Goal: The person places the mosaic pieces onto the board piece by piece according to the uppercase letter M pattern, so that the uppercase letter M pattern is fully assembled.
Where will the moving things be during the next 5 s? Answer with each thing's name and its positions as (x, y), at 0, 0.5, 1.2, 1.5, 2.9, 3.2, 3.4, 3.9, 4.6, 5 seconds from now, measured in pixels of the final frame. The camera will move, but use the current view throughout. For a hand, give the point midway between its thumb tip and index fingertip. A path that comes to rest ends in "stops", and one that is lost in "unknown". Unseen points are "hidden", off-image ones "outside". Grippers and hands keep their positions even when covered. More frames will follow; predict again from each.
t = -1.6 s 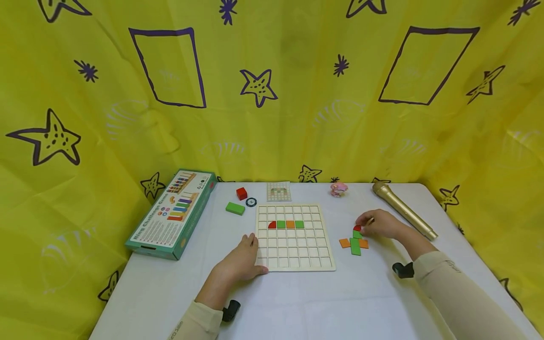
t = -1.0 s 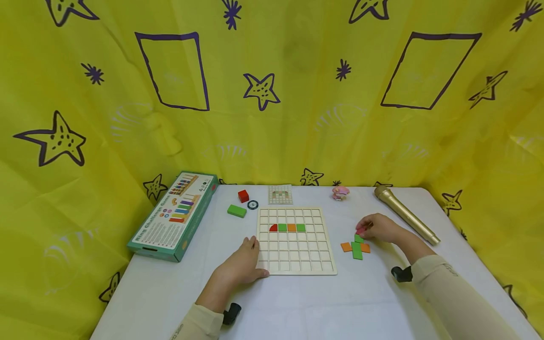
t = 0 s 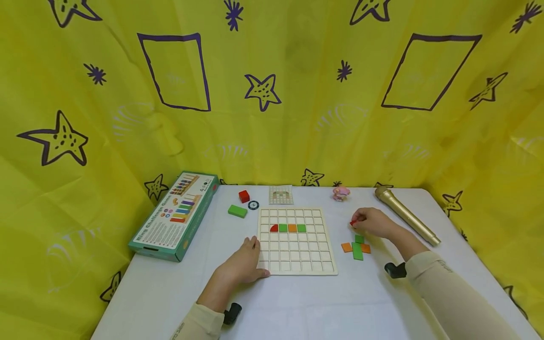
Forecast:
red quarter-circle mosaic tile: (354, 225) (339, 223) (317, 227) (314, 227) stops
right hand: (357, 225) (343, 221) (320, 221) (318, 222) (315, 228) (320, 229) (325, 228) (341, 229) (355, 236) (362, 240)

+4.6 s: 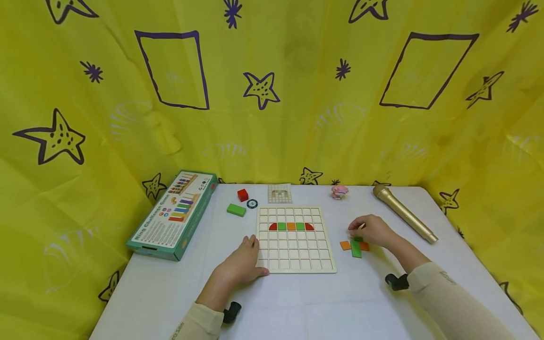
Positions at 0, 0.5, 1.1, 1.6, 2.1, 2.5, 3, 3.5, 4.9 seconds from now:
green square mosaic tile: (358, 239) (358, 237) (358, 236) (352, 233) (335, 230) (316, 229) (296, 230) (286, 231) (274, 234)
right hand: (354, 234) (361, 238) (361, 239) (356, 232) (339, 228) (320, 228) (302, 229) (291, 229) (278, 235)

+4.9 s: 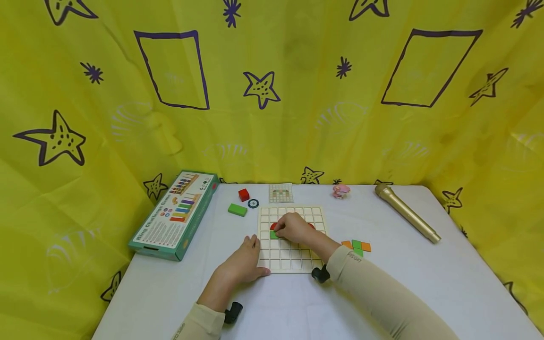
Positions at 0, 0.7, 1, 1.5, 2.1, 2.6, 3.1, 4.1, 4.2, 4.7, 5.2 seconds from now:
orange square mosaic tile: (366, 246) (366, 246) (366, 246) (366, 246) hidden hidden hidden (367, 247) (367, 246) (357, 235) (335, 229)
right hand: (279, 235) (279, 235) (283, 237) (304, 234) (329, 232) (347, 235) (363, 241) (369, 249) (369, 248) (360, 236) (338, 229)

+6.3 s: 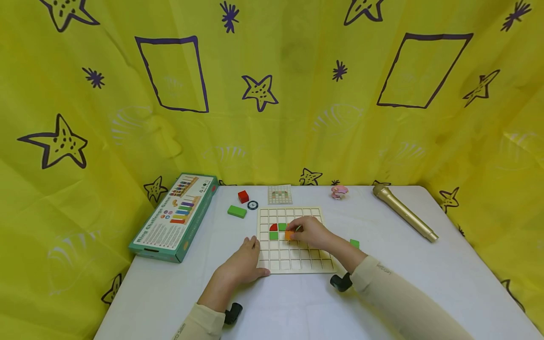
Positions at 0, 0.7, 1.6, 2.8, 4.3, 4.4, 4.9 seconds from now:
orange square mosaic tile: (289, 235) (277, 242) stops
right hand: (292, 235) (279, 242) (278, 246) (287, 244) (339, 239) (341, 239) (354, 242)

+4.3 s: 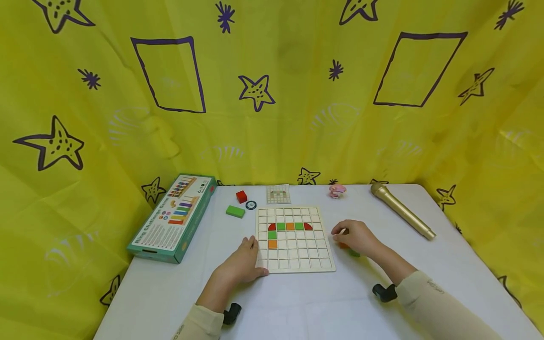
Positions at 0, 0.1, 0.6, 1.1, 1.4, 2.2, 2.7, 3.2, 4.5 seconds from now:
green square mosaic tile: hidden hidden hidden (352, 242) (352, 242) (346, 236) (331, 232) (316, 230) (291, 234)
right hand: (337, 237) (339, 238) (352, 240) (356, 243) (356, 243) (351, 237) (335, 231) (321, 229) (296, 232)

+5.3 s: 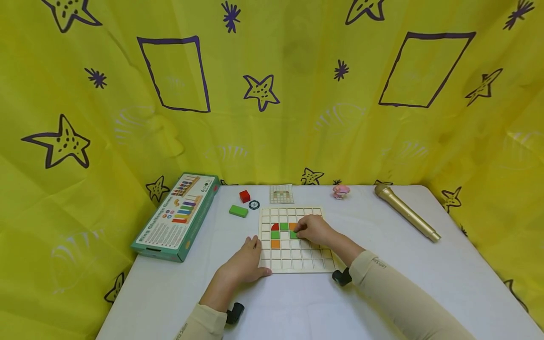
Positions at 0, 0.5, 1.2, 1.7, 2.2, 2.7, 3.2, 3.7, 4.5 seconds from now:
right hand: (299, 235) (299, 236) (310, 232) (321, 234) (331, 236) (342, 240) (350, 246) (357, 250) (360, 254)

